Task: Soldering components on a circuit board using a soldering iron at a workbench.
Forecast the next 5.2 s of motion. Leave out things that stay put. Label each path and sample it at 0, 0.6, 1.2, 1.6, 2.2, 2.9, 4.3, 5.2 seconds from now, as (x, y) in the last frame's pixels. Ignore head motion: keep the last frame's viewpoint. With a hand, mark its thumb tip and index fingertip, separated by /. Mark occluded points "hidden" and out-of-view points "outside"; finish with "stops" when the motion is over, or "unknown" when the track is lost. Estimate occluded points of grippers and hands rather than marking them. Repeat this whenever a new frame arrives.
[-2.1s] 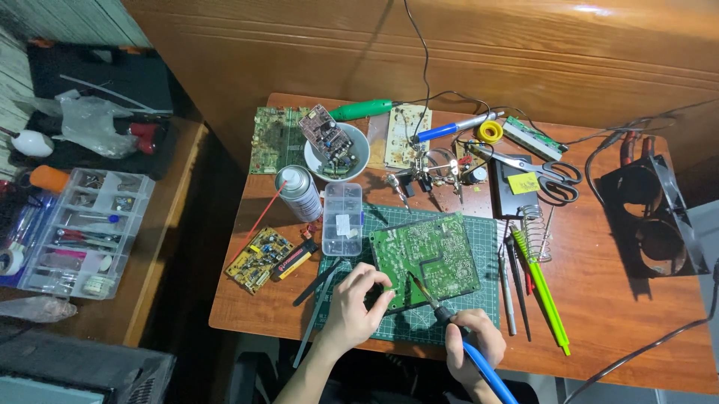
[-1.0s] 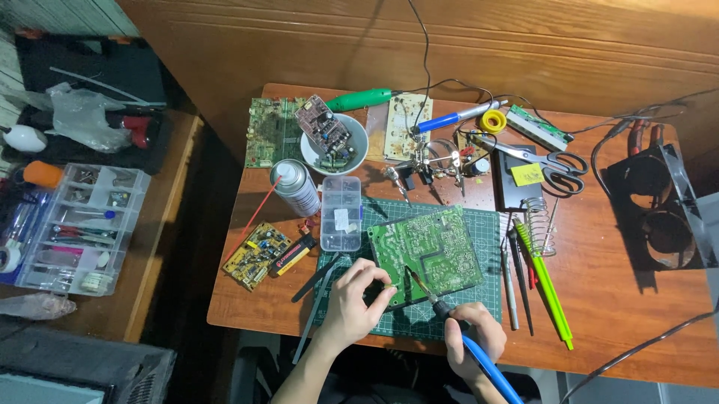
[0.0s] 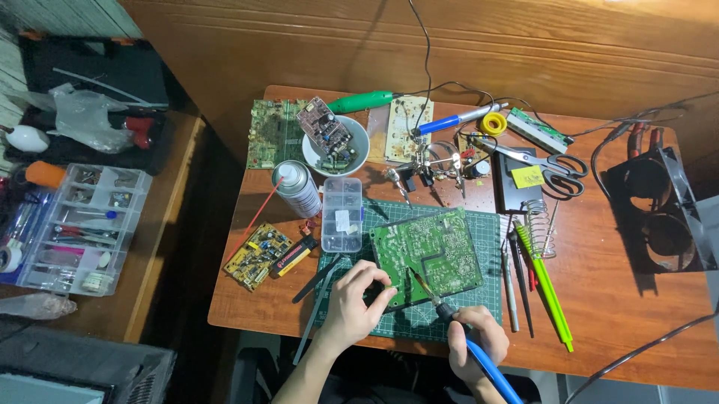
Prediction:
left hand: (392, 288)/(387, 287) (392, 289)/(389, 281) (393, 288)/(390, 283) (392, 288)/(389, 284) (393, 289)/(389, 285) (393, 288)/(388, 266) (393, 287)/(391, 280) (392, 288)/(391, 278)

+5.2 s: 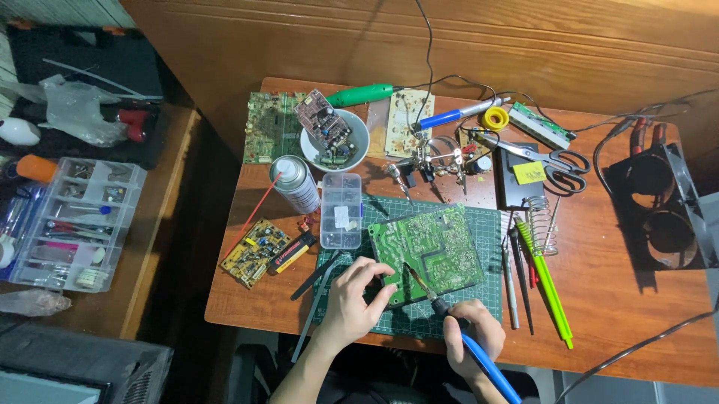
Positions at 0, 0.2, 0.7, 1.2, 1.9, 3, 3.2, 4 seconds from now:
right hand: (449, 317)/(450, 315) (450, 316)/(451, 316) (451, 318)/(450, 316) (449, 317)/(451, 316) (448, 316)/(449, 316) (450, 316)/(452, 312) (449, 318)/(453, 312) (465, 324)/(462, 318)

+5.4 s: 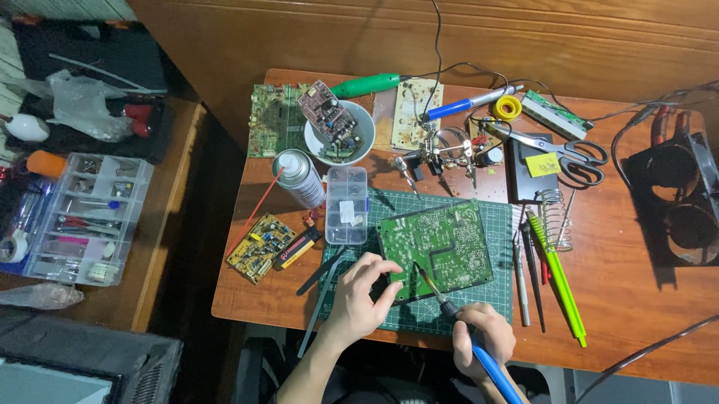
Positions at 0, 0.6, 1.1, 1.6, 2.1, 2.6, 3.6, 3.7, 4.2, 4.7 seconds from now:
blue-handled soldering iron: (470, 339) (476, 346) (501, 344) (495, 345) (492, 344) (491, 340) (493, 340) (494, 341) (496, 342) (526, 356)
left hand: (398, 283)/(396, 273) (400, 285)/(398, 274) (395, 280)/(396, 270) (396, 281)/(397, 272) (394, 281)/(396, 271) (396, 281)/(397, 272) (398, 282)/(398, 274) (399, 281)/(399, 274) (400, 281)/(400, 273) (398, 280)/(393, 255)
right hand: (461, 321)/(458, 318) (473, 335)/(466, 326) (503, 337)/(495, 327) (491, 334)/(482, 325) (487, 331)/(479, 324) (486, 329)/(480, 320) (493, 332)/(486, 322) (490, 330)/(484, 320) (495, 331)/(485, 323) (525, 339)/(517, 332)

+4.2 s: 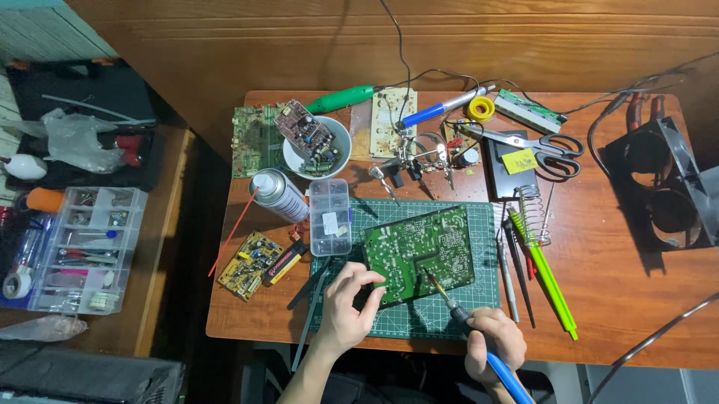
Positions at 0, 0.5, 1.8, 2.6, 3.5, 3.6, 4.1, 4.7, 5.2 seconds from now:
blue-handled soldering iron: (480, 341) (510, 353) (496, 355) (485, 356) stops
left hand: (381, 288)/(381, 280) (381, 287)/(373, 262) (382, 288)/(373, 266) stops
right hand: (477, 330)/(469, 323) (508, 336)/(501, 330) (493, 341)/(485, 339) (478, 343)/(473, 338) (475, 345)/(469, 339) (478, 345)/(471, 340) (476, 349)/(469, 345) (472, 348)/(466, 346) (478, 349)/(471, 346)

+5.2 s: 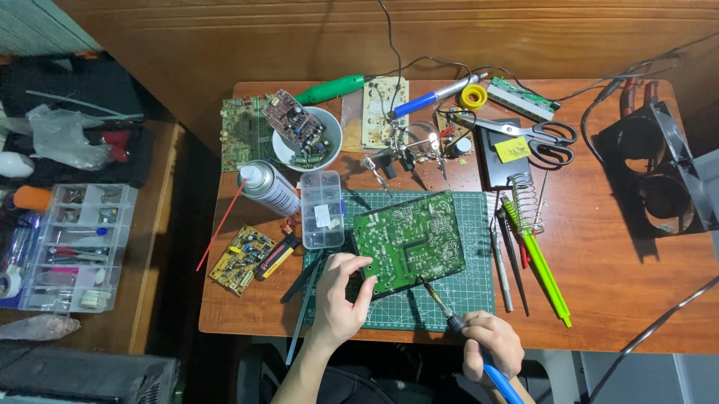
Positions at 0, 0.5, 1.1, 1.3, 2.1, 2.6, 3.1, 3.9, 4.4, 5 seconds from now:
right hand: (471, 338)/(465, 335) (474, 326)/(465, 329) (467, 331)/(460, 326) (461, 339)/(457, 325) (464, 345)/(458, 326) (460, 348)/(456, 326) (467, 338)/(462, 329) (459, 369)/(454, 335) (463, 375)/(455, 341) (457, 366)/(451, 336)

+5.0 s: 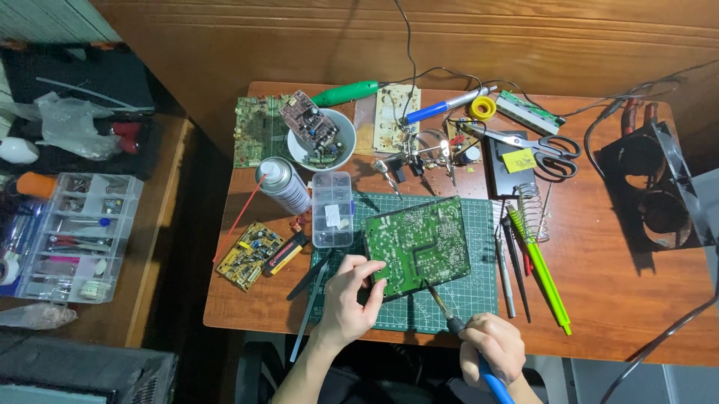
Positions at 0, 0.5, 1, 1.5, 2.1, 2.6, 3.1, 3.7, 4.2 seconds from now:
blue-handled soldering iron: (472, 348) (474, 349) (476, 348) (476, 348) (477, 347) (480, 348) (492, 339) (486, 329) (484, 326)
left hand: (383, 282)/(382, 264) (383, 282)/(382, 264) (383, 280)/(382, 264) (382, 280)/(382, 264) (382, 280)/(383, 264) (381, 280)/(382, 266) (382, 279)/(381, 262) (382, 272)/(371, 254) (394, 282)/(381, 250)
right hand: (468, 365)/(459, 338) (468, 356)/(461, 337) (472, 339)/(466, 334) (472, 340)/(466, 337) (473, 340)/(466, 336) (479, 338)/(469, 333) (489, 326)/(477, 318) (480, 310)/(469, 306) (479, 309)/(468, 306)

